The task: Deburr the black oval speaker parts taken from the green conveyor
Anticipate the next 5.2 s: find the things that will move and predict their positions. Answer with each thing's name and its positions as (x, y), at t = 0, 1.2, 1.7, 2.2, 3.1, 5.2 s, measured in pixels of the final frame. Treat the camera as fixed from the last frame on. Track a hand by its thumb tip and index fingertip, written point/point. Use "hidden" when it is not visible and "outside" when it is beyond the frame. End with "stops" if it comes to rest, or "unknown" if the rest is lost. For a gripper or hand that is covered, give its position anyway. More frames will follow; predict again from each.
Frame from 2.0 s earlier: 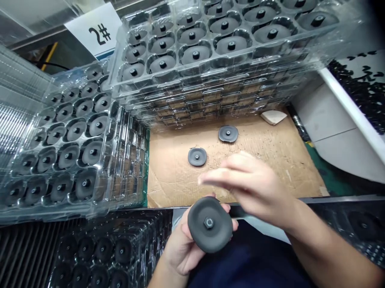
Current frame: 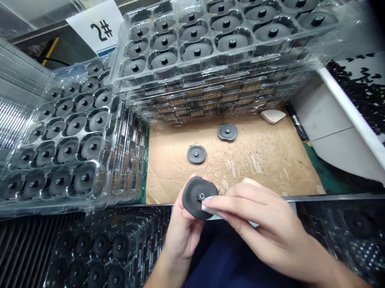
black oval speaker part: (200, 198) (202, 196) (217, 204) (222, 230) (220, 215) hidden
white wedge-shaped sponge: (210, 208) (209, 216) (224, 189) (209, 189) (223, 177) (223, 177)
left hand: (201, 200)/(197, 177) (205, 197)/(201, 176) (216, 212)/(209, 179) (221, 218)/(232, 212) (223, 238)/(187, 189) unknown
right hand: (223, 210)/(205, 208) (203, 210)/(189, 213) (238, 191)/(218, 186) (221, 193)/(208, 200) (244, 202)/(239, 182) unknown

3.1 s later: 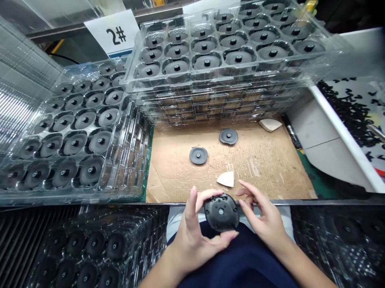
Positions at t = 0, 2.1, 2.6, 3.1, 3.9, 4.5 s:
black oval speaker part: hidden outside outside outside (219, 181) (238, 188)

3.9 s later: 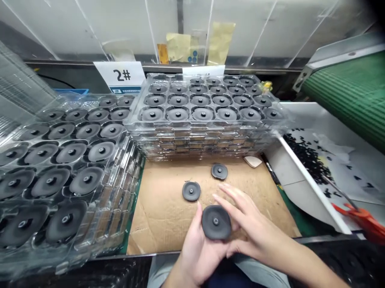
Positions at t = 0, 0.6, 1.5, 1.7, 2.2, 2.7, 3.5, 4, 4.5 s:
white wedge-shaped sponge: (219, 218) (219, 218) (219, 218) (219, 218) (218, 221) (215, 221) (243, 276) (256, 246) (222, 232)
black oval speaker part: (216, 222) (236, 231) (210, 251) (203, 263) (183, 233) (192, 233) (215, 244) (230, 257) (216, 248)
left hand: (201, 203)/(223, 201) (231, 217)/(243, 206) (195, 239)/(209, 223) (184, 248)/(210, 239) (171, 243)/(176, 219) (184, 241)/(185, 218) (235, 251)/(217, 215) (245, 270)/(230, 226) unknown
right hand: (225, 250)/(217, 199) (246, 250)/(239, 218) (218, 275)/(209, 249) outside/(199, 261) (222, 224)/(216, 209) (219, 224)/(213, 216) (237, 256)/(222, 255) (263, 257)/(247, 256) (235, 238)/(219, 241)

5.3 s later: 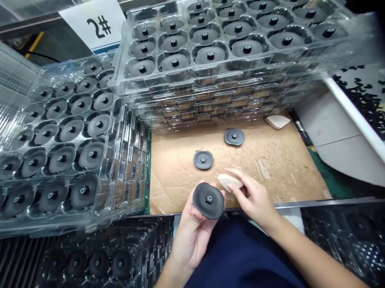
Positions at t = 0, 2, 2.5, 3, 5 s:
white wedge-shaped sponge: (229, 182) hidden (292, 227) (286, 215) (275, 197)
black oval speaker part: (209, 200) (250, 229) (235, 210) (217, 204) hidden
left hand: (196, 208)/(202, 185) (244, 223)/(242, 198) (231, 223)/(223, 185) (218, 219)/(205, 185) unknown
right hand: (229, 186)/(221, 178) (271, 218)/(242, 222) (265, 207)/(250, 203) (261, 212)/(244, 202) (254, 199)/(231, 195)

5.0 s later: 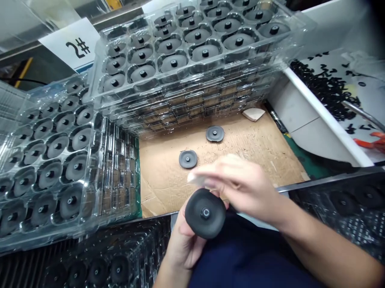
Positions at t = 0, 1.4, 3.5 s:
white wedge-shaped sponge: (197, 179) (222, 181) (198, 179)
right hand: (210, 187)/(193, 186) (223, 181)/(213, 178) (211, 185)/(195, 184)

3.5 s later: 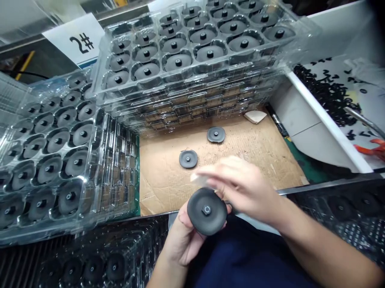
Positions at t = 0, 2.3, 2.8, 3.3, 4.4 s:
white wedge-shaped sponge: (199, 179) (213, 194) (171, 207) (191, 193) (190, 177)
black oval speaker part: hidden (178, 199) (182, 202) (193, 209) (200, 200)
right hand: (212, 185)/(195, 184) (215, 191)/(208, 187) (177, 211)/(164, 208) (207, 192)/(190, 199) (212, 194)/(194, 184)

